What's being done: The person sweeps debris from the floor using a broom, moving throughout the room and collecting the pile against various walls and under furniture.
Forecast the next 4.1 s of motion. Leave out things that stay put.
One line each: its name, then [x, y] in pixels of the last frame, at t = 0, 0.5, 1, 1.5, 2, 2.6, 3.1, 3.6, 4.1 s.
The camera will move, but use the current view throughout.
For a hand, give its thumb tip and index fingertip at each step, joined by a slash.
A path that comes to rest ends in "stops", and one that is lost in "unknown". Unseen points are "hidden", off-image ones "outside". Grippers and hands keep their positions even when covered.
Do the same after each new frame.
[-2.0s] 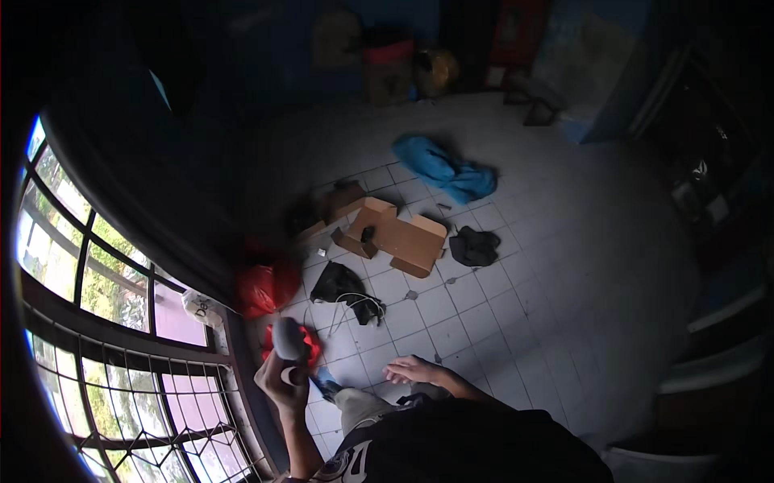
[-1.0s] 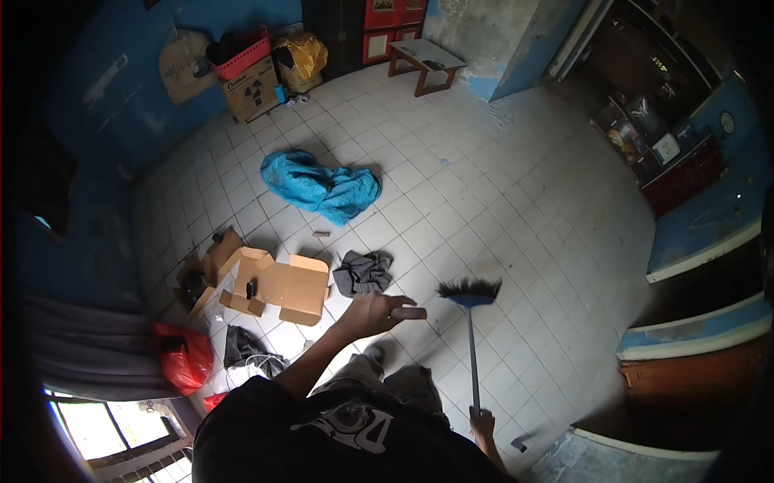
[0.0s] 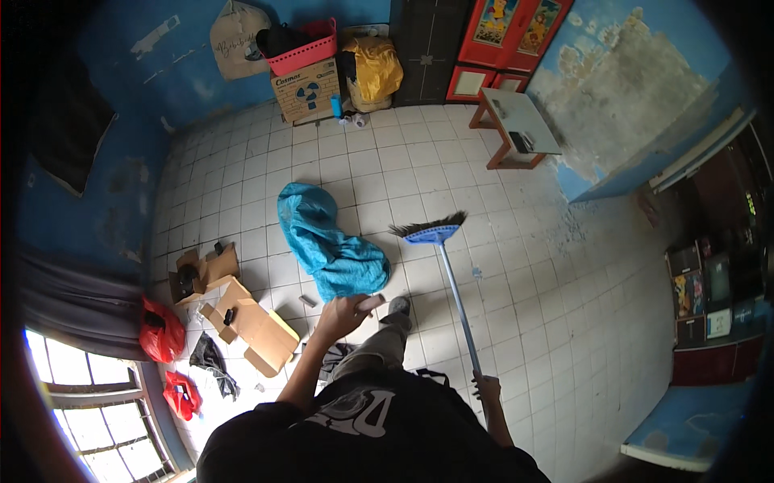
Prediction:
blue broom with grey handle: [457, 302] [460, 200] [463, 119] [434, 99] [478, 152] [445, 104] [445, 110] [508, 193] [510, 156]
small brown stick-shaped device: [371, 303] [399, 152] [407, 90] [348, 61] [378, 44] [381, 42] [381, 42] [454, 63] [476, 70]
left hand: [371, 306]/[370, 300] [400, 157]/[401, 151] [410, 90]/[405, 90] [354, 57]/[350, 65] [379, 43]/[379, 45] [384, 43]/[384, 45] [385, 44]/[383, 48] [453, 64]/[455, 67] [475, 69]/[476, 73]
right hand: [475, 371]/[473, 382] [490, 251]/[490, 254] [477, 139]/[477, 135] [456, 111]/[455, 111] [498, 159]/[498, 162] [445, 115]/[446, 122] [443, 120]/[444, 125] [505, 204]/[505, 209] [508, 166]/[507, 172]

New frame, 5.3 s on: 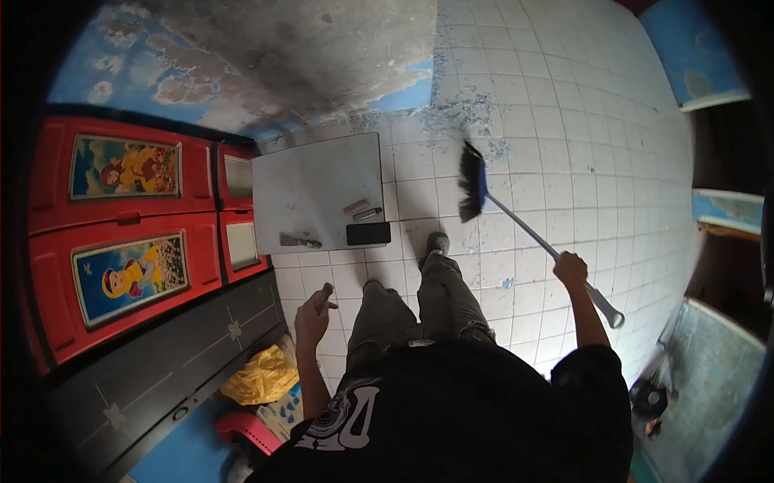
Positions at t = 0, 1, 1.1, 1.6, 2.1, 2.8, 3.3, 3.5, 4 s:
blue broom with grey handle: [532, 234] [450, 107] [462, 108] [444, 88] [298, 96] [315, 90] [267, 112] [276, 114] [349, 96]
small brown stick-shaped device: [324, 297] [318, 209] [317, 202] [346, 177] [320, 216] [297, 221] [300, 235] [304, 243] [300, 226]
left hand: [324, 302]/[327, 291] [317, 219]/[321, 204] [317, 210]/[321, 197] [343, 190]/[344, 175] [323, 218]/[325, 213] [295, 222]/[302, 222] [302, 236]/[303, 231] [305, 241]/[308, 239] [303, 232]/[300, 224]
right hand: [557, 260]/[563, 263] [477, 112]/[479, 108] [499, 112]/[503, 109] [503, 83]/[507, 82] [328, 79]/[320, 79] [343, 67]/[347, 68] [290, 95]/[289, 95] [295, 99]/[297, 99] [387, 79]/[386, 79]

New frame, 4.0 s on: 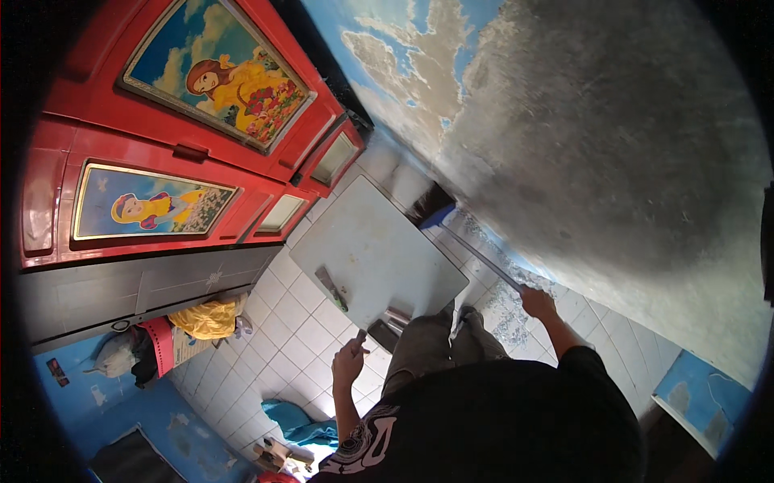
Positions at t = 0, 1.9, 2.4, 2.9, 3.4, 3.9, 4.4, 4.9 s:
blue broom with grey handle: [490, 263] [498, 283] [534, 349] [535, 351] [525, 291] [522, 311] [516, 322] [532, 359]
small brown stick-shaped device: [359, 341] [357, 343] [379, 319] [390, 312] [372, 332] [396, 354] [395, 363] [389, 338]
left hand: [358, 350]/[360, 337] [358, 354]/[360, 345] [377, 330]/[378, 322] [389, 322]/[390, 314] [369, 342]/[373, 330] [396, 365]/[396, 354] [396, 373]/[397, 363] [385, 349]/[389, 337]
right hand: [524, 298]/[523, 289] [528, 314]/[525, 300] [547, 390]/[549, 376] [554, 397]/[558, 382] [541, 305]/[538, 297] [535, 331]/[535, 327] [531, 358]/[531, 345] [543, 398]/[548, 392]

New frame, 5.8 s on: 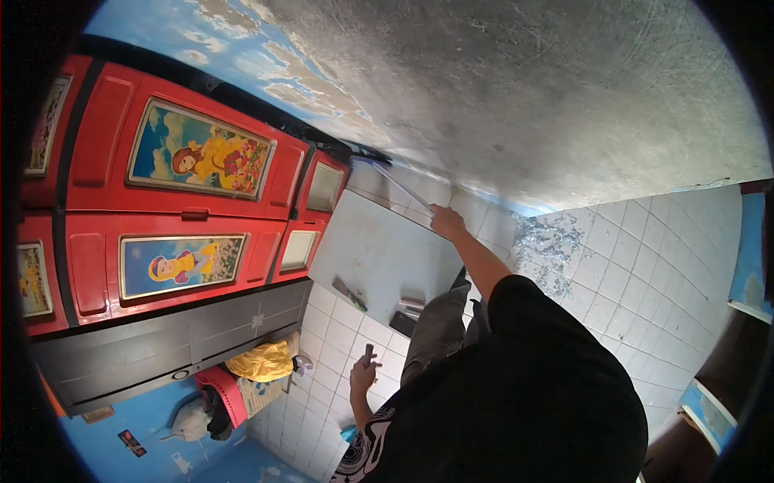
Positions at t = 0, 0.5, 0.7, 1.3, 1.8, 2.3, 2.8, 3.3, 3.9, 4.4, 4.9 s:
blue broom with grey handle: [411, 194] [531, 269] [543, 286] [455, 218] [550, 290] [588, 335] [565, 308] [555, 269] [614, 317] [592, 316] [537, 254]
small brown stick-shaped device: [368, 355] [387, 320] [392, 316] [371, 343] [403, 301] [456, 299] [457, 304] [427, 342] [449, 308] [450, 318] [422, 348]
pile of blue paint flakes: [550, 245] [550, 245] [550, 245] [550, 245] [550, 245] [561, 271] [577, 273] [577, 273] [587, 302] [604, 344] [604, 344]
left hand: [373, 361]/[376, 353] [388, 332]/[388, 327] [394, 326]/[395, 321] [375, 353]/[376, 340] [405, 312]/[404, 306] [450, 311]/[451, 303] [452, 315]/[452, 306] [429, 350]/[430, 343] [444, 318]/[446, 311] [450, 328]/[448, 320] [426, 358]/[426, 350]
right hand: [439, 222]/[435, 209] [558, 313]/[557, 301] [574, 339]/[575, 325] [484, 244]/[479, 232] [571, 331]/[572, 319] [596, 380]/[599, 380] [589, 339]/[587, 330] [577, 281]/[576, 281] [628, 335]/[628, 337] [617, 333]/[618, 331] [561, 255]/[560, 255]

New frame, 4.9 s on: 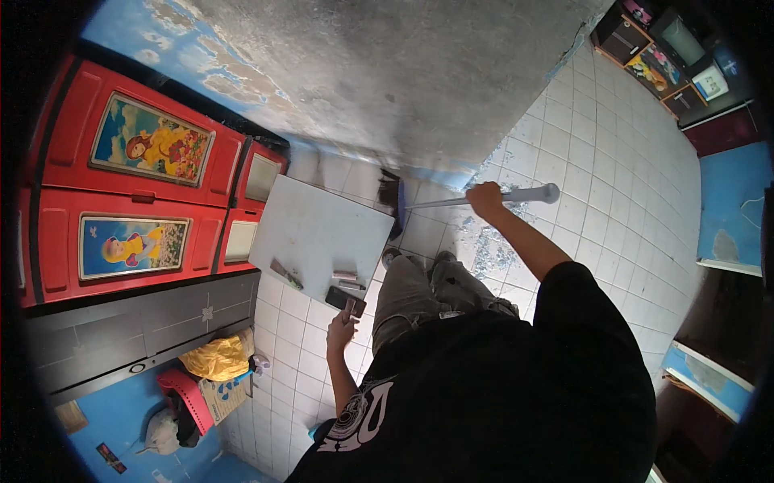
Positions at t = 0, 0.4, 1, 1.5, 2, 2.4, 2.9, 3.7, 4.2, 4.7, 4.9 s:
blue broom with grey handle: [453, 202] [535, 244] [573, 261] [532, 239] [562, 258] [522, 346] [415, 427] [453, 369] [357, 434] [322, 426] [362, 416]
small brown stick-shaped device: [348, 310] [361, 299] [367, 284] [366, 282] [360, 283] [388, 238] [398, 240] [388, 278] [398, 327] [396, 336] [388, 324]
pile of blue paint flakes: [493, 242] [505, 224] [531, 247] [541, 244] [541, 244] [544, 260] [540, 255] [530, 279] [519, 289] stops
left hand: [353, 320]/[354, 313] [362, 309]/[364, 303] [366, 294]/[366, 288] [361, 293]/[367, 276] [358, 293]/[361, 285] [379, 249]/[384, 245] [388, 243]/[392, 239] [380, 284]/[383, 280] [390, 327]/[393, 322] [388, 337]/[392, 331] [381, 326]/[384, 321]
right hand: [479, 199]/[479, 200] [568, 259]/[560, 251] [594, 276]/[593, 277] [555, 256]/[553, 253] [575, 278]/[576, 276] [504, 389]/[509, 385] [387, 438]/[386, 438] [435, 387]/[419, 388] [316, 450]/[314, 446] [310, 423]/[305, 424] [347, 417]/[341, 417]

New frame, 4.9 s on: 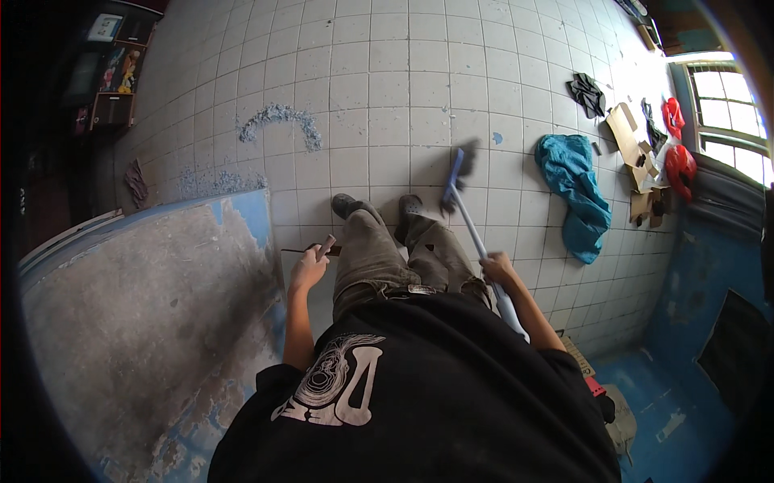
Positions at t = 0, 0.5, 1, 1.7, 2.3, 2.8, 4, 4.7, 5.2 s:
blue broom with grey handle: [476, 239] [443, 185] [547, 191] [376, 149] [517, 179] [446, 155] [436, 50] [604, 44] [511, 14]
small brown stick-shaped device: [325, 248] [319, 252] [326, 240] [296, 225] [338, 203] [373, 231] [371, 117] [401, 43] [414, 24]
left hand: [325, 257]/[326, 252] [321, 263]/[322, 256] [327, 251]/[326, 245] [299, 233]/[302, 228] [337, 213]/[338, 208] [382, 235]/[380, 235] [374, 123]/[373, 123] [402, 46]/[398, 49] [420, 25]/[418, 31]
right hand: [482, 260]/[484, 267] [460, 216]/[459, 206] [546, 220]/[548, 217] [389, 164]/[392, 165] [522, 200]/[522, 203] [465, 177]/[462, 178] [441, 58]/[443, 63] [609, 55]/[609, 59] [529, 26]/[528, 31]

